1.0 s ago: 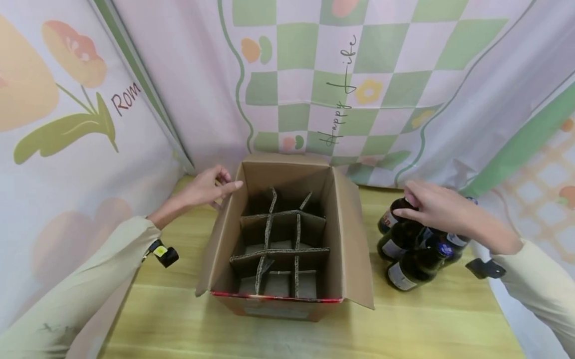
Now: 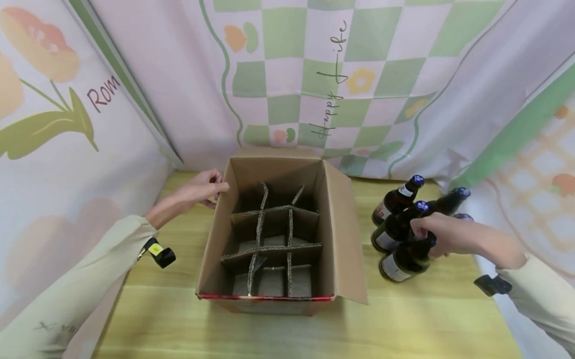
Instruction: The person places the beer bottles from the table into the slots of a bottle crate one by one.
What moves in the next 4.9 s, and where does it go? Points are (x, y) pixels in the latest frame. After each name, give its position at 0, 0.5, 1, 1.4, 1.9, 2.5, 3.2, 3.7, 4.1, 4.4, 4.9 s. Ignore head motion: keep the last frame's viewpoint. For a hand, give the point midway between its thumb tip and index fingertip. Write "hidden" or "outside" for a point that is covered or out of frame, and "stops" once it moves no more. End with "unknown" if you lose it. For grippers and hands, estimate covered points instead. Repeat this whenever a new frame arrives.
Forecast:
brown beer bottle with blue cap: (407, 259) (388, 253) (372, 239) (373, 239) (373, 239) (374, 241) (389, 221) (393, 198) (392, 178) (381, 162) (354, 149)
right hand: (444, 246) (407, 240) (387, 227) (386, 226) (386, 227) (390, 224) (412, 197) (433, 157) (438, 128) (425, 111) (396, 94)

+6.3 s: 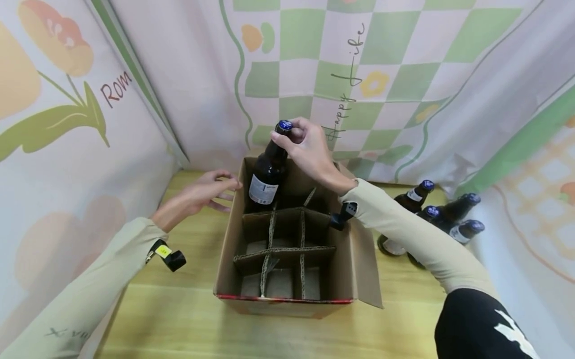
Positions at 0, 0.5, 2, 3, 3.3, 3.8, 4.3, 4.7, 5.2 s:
brown beer bottle with blue cap: (269, 172) (264, 186) (262, 200) stops
brown beer bottle with blue cap: (409, 232) (409, 232) (409, 232) (409, 232) (409, 232) (409, 232) (405, 233) (394, 223) (390, 217)
right hand: (286, 133) (270, 164) (270, 184) (343, 154) (381, 159) (421, 194) (432, 221) (410, 212) (406, 210)

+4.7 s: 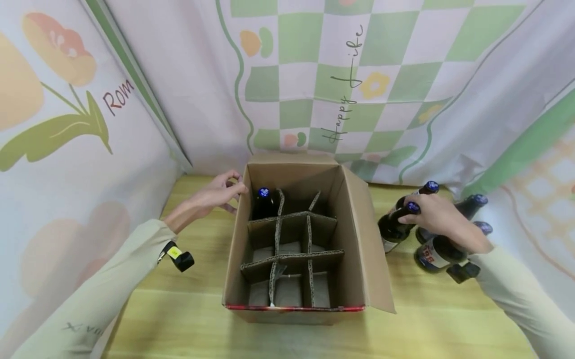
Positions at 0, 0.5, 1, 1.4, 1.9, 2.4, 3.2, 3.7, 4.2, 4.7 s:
brown beer bottle with blue cap: (395, 226) (391, 220) (391, 217) (391, 217) (390, 218) (392, 217) (391, 218) (393, 218) (409, 208) hidden
right hand: (414, 214) (409, 212) (403, 207) (403, 206) (403, 207) (403, 205) (405, 202) (410, 198) (435, 178) unknown

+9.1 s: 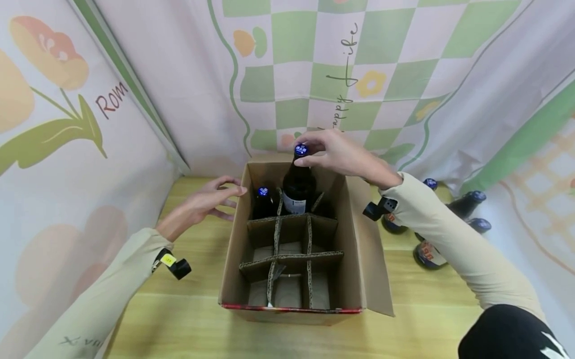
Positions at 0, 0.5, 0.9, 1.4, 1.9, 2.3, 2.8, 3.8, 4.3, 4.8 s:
brown beer bottle with blue cap: (298, 184) (298, 186) (299, 192) (299, 196) (299, 196) (299, 198) stops
brown beer bottle with blue cap: (400, 217) (400, 217) (400, 217) (400, 217) (400, 217) (400, 217) (400, 217) (400, 217) (412, 208) (404, 205)
right hand: (305, 158) (307, 159) (309, 167) (313, 163) (322, 163) (316, 182) (319, 195) (417, 166) (432, 177) (424, 179)

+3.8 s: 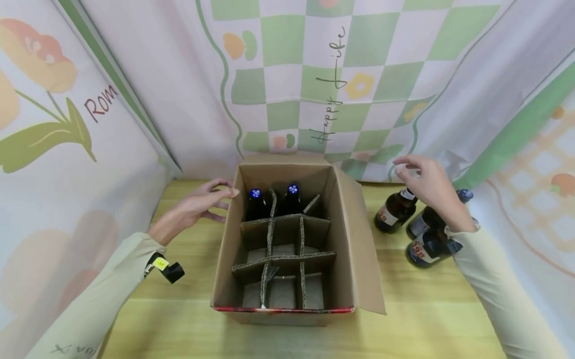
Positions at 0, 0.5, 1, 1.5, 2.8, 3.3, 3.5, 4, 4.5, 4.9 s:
brown beer bottle with blue cap: (397, 208) (396, 207) (389, 204) (390, 205) (383, 201) (381, 198) (382, 187) (379, 168) (369, 152) hidden
right hand: (405, 165) (420, 176) (413, 179) (408, 180) (406, 177) (407, 167) (411, 158) (429, 127) (441, 101) unknown

